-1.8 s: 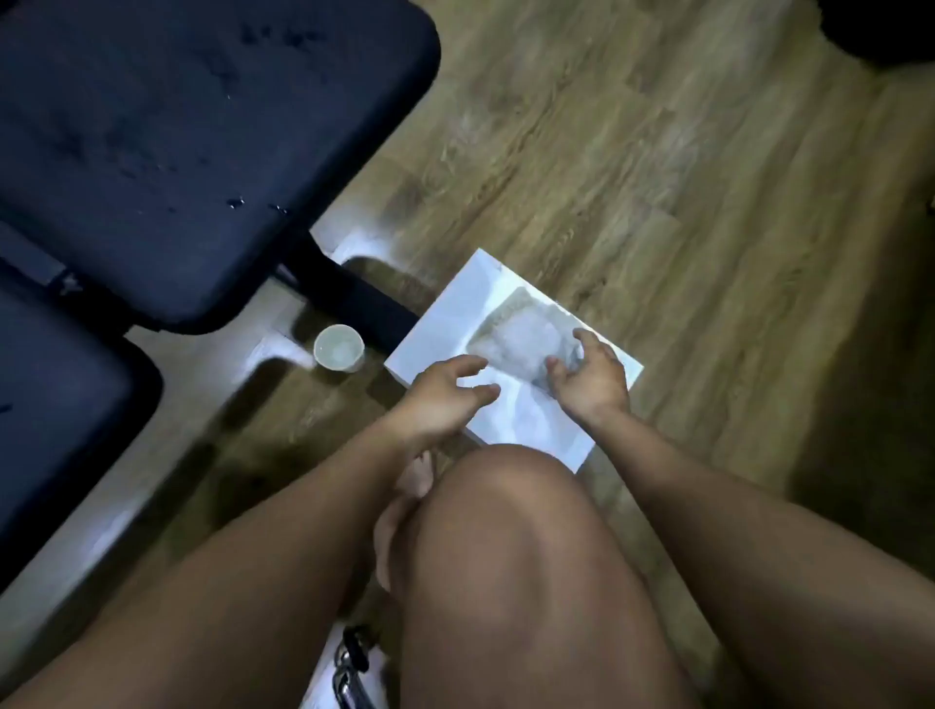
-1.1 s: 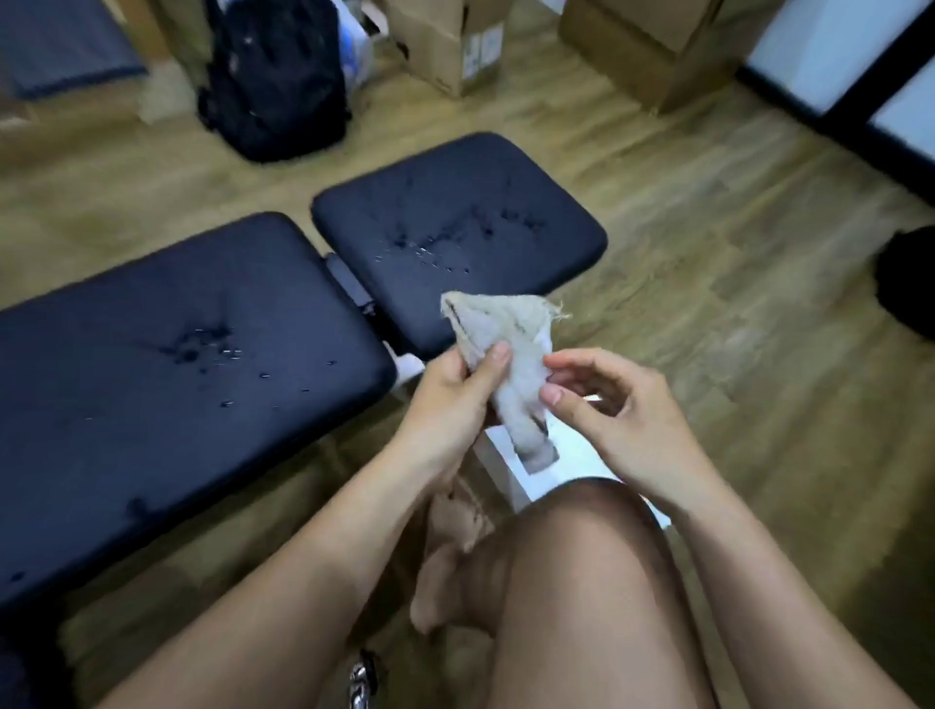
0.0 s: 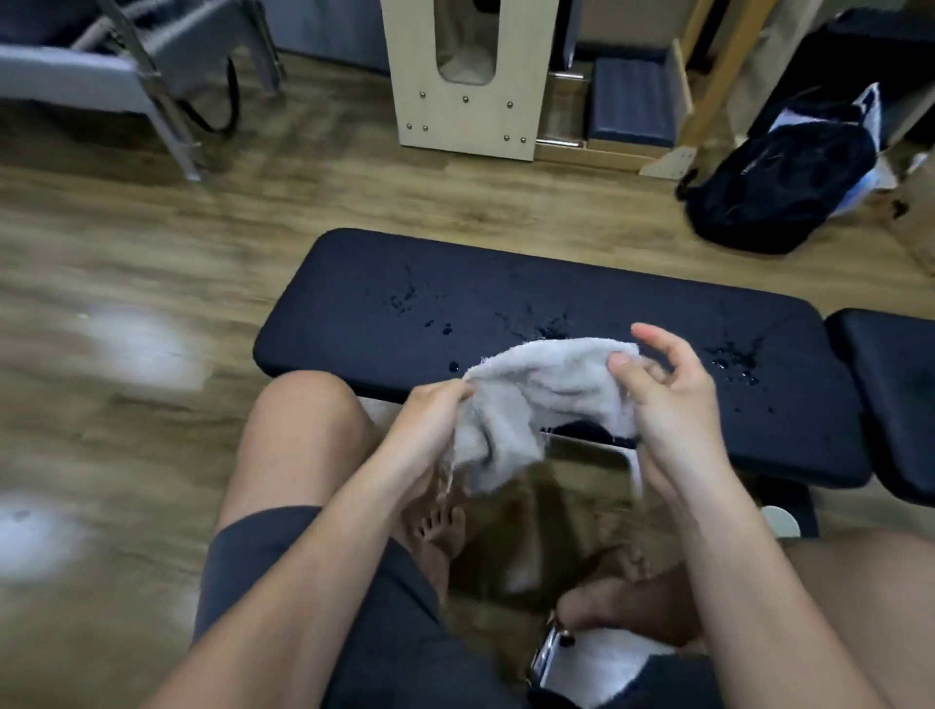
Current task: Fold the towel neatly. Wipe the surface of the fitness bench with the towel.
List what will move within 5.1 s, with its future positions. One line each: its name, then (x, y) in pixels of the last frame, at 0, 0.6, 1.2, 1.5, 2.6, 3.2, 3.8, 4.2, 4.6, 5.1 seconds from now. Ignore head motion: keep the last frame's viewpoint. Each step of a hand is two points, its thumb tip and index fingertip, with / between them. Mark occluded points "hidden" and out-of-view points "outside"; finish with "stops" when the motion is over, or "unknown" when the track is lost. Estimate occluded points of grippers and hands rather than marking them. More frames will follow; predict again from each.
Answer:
small white towel: (538, 398) (500, 522) (413, 500) (393, 466) (384, 400) (310, 389) (313, 330) (314, 328) (316, 342) (321, 308)
left hand: (481, 387)/(486, 411) (465, 457)/(530, 480) (370, 443)/(446, 454) (344, 422)/(405, 418) (339, 406)/(359, 361) (277, 372)/(269, 321) (315, 365)/(317, 345) (358, 319)/(336, 290) (354, 349)/(336, 310) (352, 301)/(338, 267)
right hand: (613, 359)/(627, 328) (536, 543)/(493, 471) (429, 494)/(417, 458) (418, 443)/(397, 450) (420, 411)/(411, 381) (340, 390)/(328, 362) (454, 404)/(455, 385) (631, 363)/(636, 348) (464, 358)/(473, 365) (467, 370)/(477, 377)

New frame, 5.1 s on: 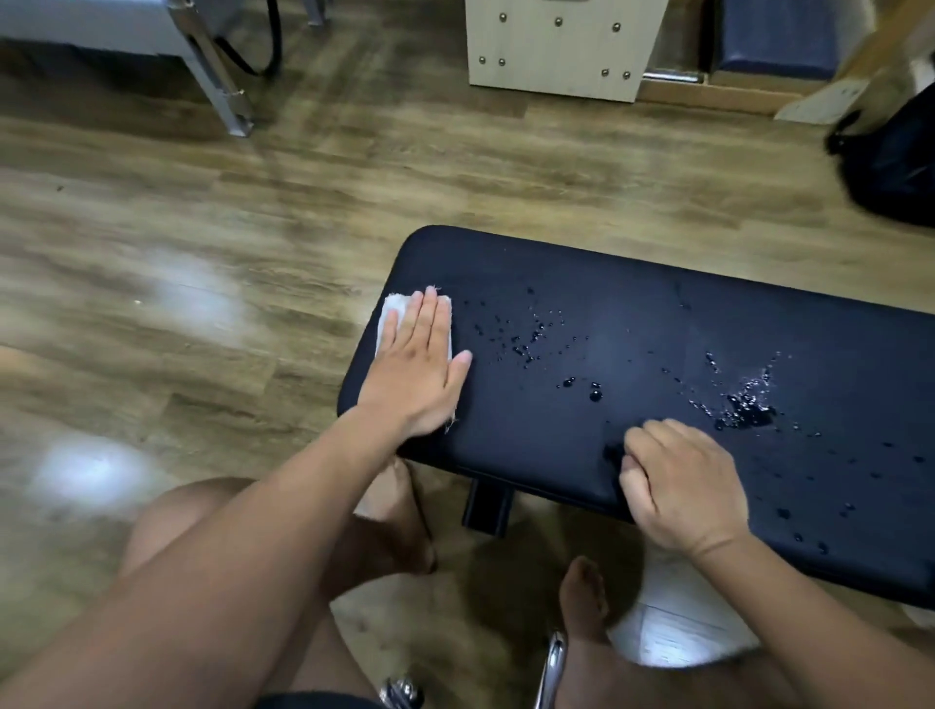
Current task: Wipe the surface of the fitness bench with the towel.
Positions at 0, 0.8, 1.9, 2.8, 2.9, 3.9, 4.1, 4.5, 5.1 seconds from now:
small white towel: (416, 348) (396, 384) (446, 256) (435, 391) (446, 353) (438, 369) (416, 421) (434, 331) (445, 336)
left hand: (460, 344)/(437, 293) (437, 408)/(426, 348) (487, 250)/(468, 212) (489, 392)/(470, 332) (500, 356)/(479, 300) (472, 396)/(466, 341) (450, 455)/(443, 394) (478, 343)/(453, 293) (481, 355)/(468, 302)
right hand: (631, 463)/(644, 472) (623, 452)/(640, 468) (621, 446)/(642, 465) (613, 449)/(638, 468) (614, 449)/(639, 468) (616, 448)/(635, 467) (616, 446)/(637, 468) (614, 446)/(640, 469) (605, 338)/(606, 386)

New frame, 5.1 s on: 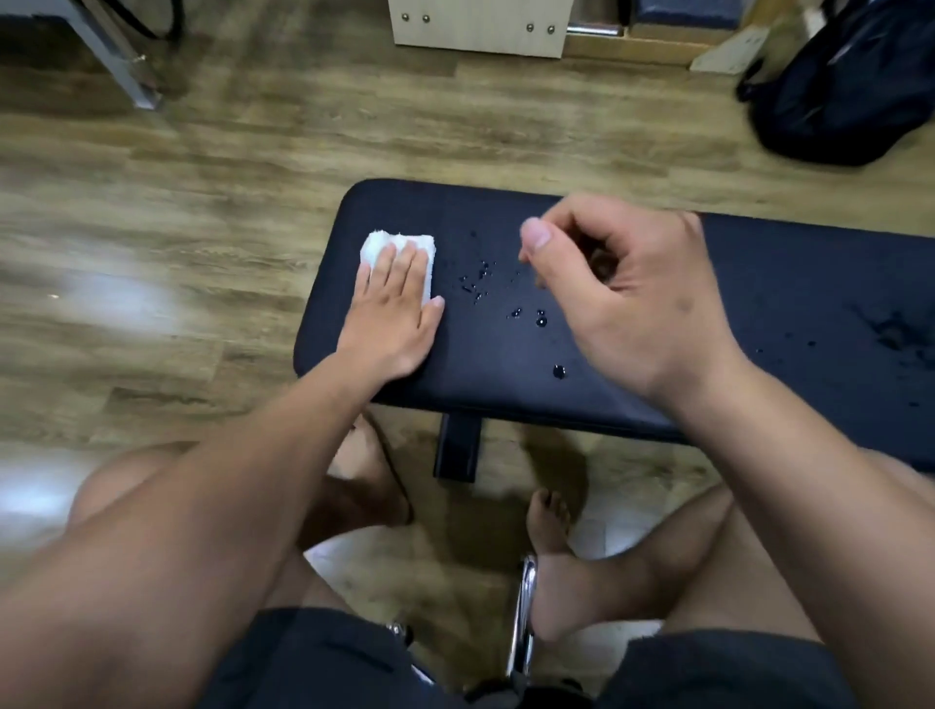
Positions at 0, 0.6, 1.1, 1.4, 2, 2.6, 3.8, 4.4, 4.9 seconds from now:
small white towel: (396, 281) (377, 295) (376, 204) (365, 248) (371, 338) (399, 195) (441, 210) (361, 359) (344, 239)
left hand: (433, 295)/(415, 247) (409, 306)/(397, 258) (405, 207)/(393, 170) (397, 260)/(386, 218) (423, 361)/(398, 303) (448, 193)/(422, 161) (489, 214)/(460, 175) (407, 374)/(386, 328) (351, 220)/(328, 225)
right hand: (533, 223)/(540, 272) (567, 340)/(589, 364) (569, 343)/(590, 362) (570, 342)/(590, 363) (568, 342)/(589, 364) (570, 344)/(589, 363) (570, 341)/(589, 360) (575, 341)/(595, 365) (559, 333)/(579, 367)

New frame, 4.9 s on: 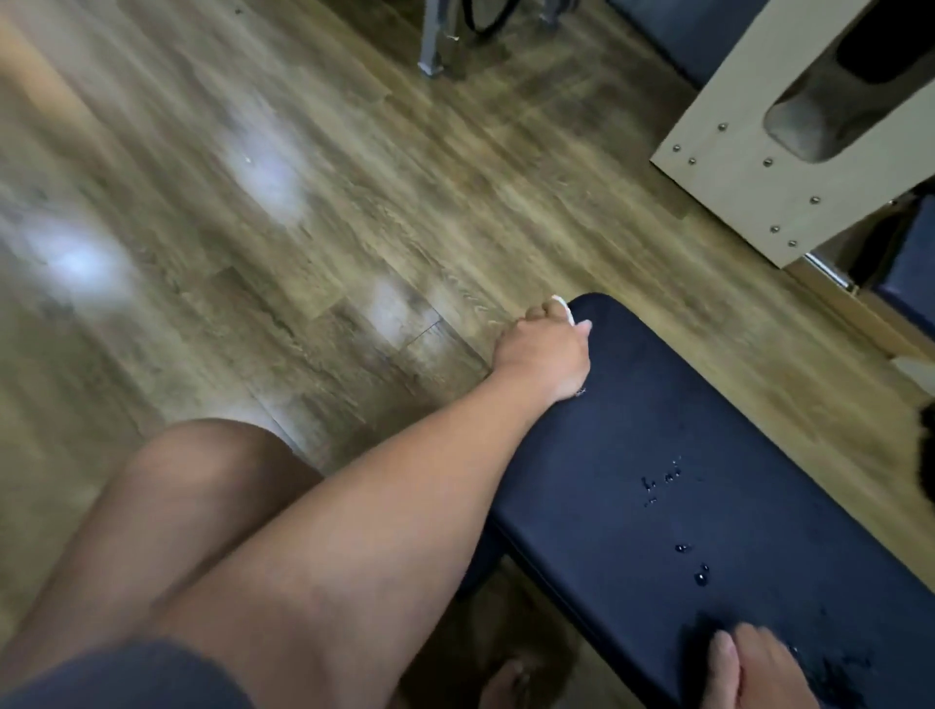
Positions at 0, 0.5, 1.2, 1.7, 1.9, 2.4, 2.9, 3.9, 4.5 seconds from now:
small white towel: (552, 333) (503, 382) (560, 351) (584, 454) (647, 386) (604, 478) (633, 407) (506, 505) (659, 385)
left hand: (577, 328)/(544, 308) (545, 369)/(509, 334) (594, 395)/(586, 335) (631, 520)/(619, 432) (690, 435)/(680, 366) (646, 544)/(634, 460) (685, 452)/(664, 381) (552, 557)/(540, 471) (723, 433)/(695, 364)

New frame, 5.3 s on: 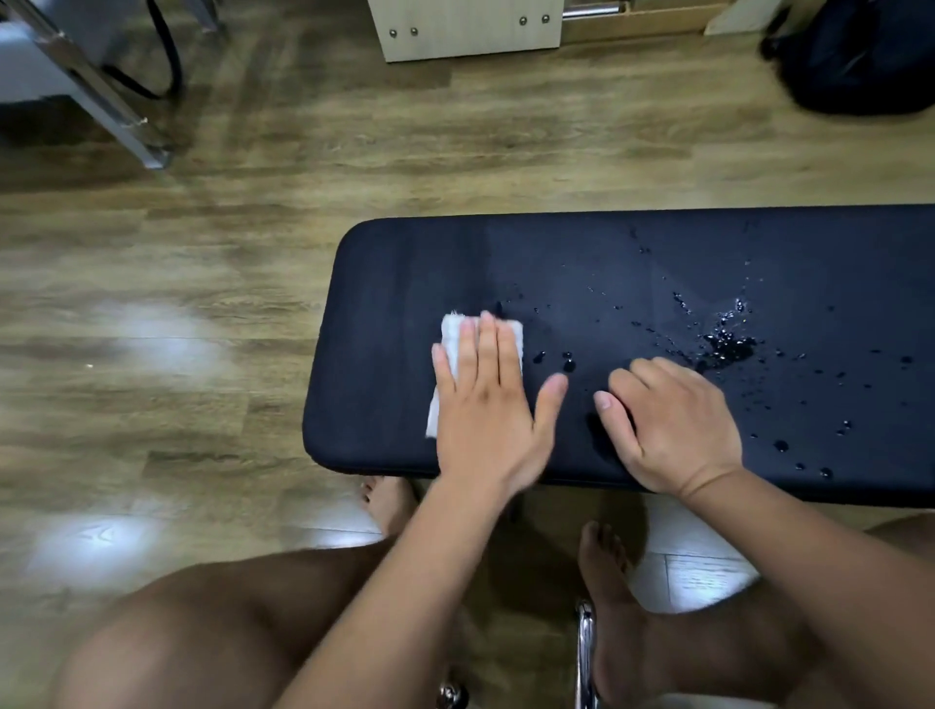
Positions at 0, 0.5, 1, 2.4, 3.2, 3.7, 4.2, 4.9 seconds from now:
small white towel: (478, 377) (481, 234) (422, 450) (442, 396) (461, 392) (433, 353) (473, 278) (500, 426)
left hand: (555, 371)/(498, 324) (542, 218)/(496, 193) (479, 472)/(448, 412) (517, 394)/(484, 339) (527, 399)/(498, 343) (477, 311)/(446, 269) (528, 252)/(491, 213) (558, 400)/(518, 342)

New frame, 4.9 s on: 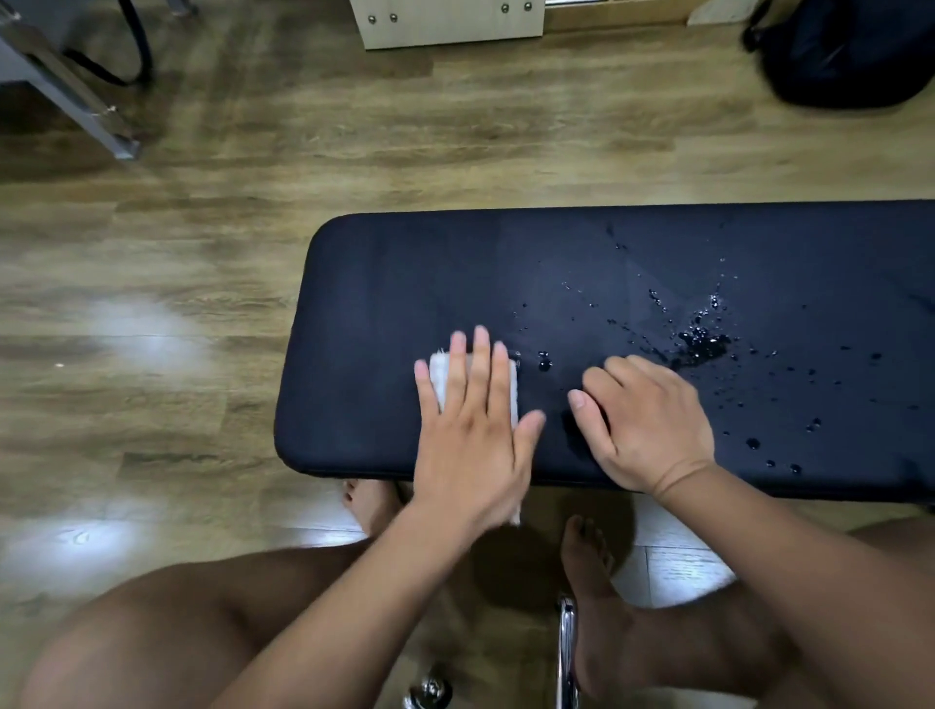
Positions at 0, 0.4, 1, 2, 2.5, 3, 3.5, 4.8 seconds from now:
small white towel: (475, 427) (510, 245) (510, 475) (513, 417) (504, 356) (468, 278) (445, 476) (420, 289)
left hand: (532, 400)/(493, 341) (555, 210)/(520, 171) (561, 510)/(535, 440) (560, 458)/(541, 387) (542, 342)/(523, 290) (492, 274)/(485, 232) (489, 486)/(465, 418) (469, 278)/(455, 228)

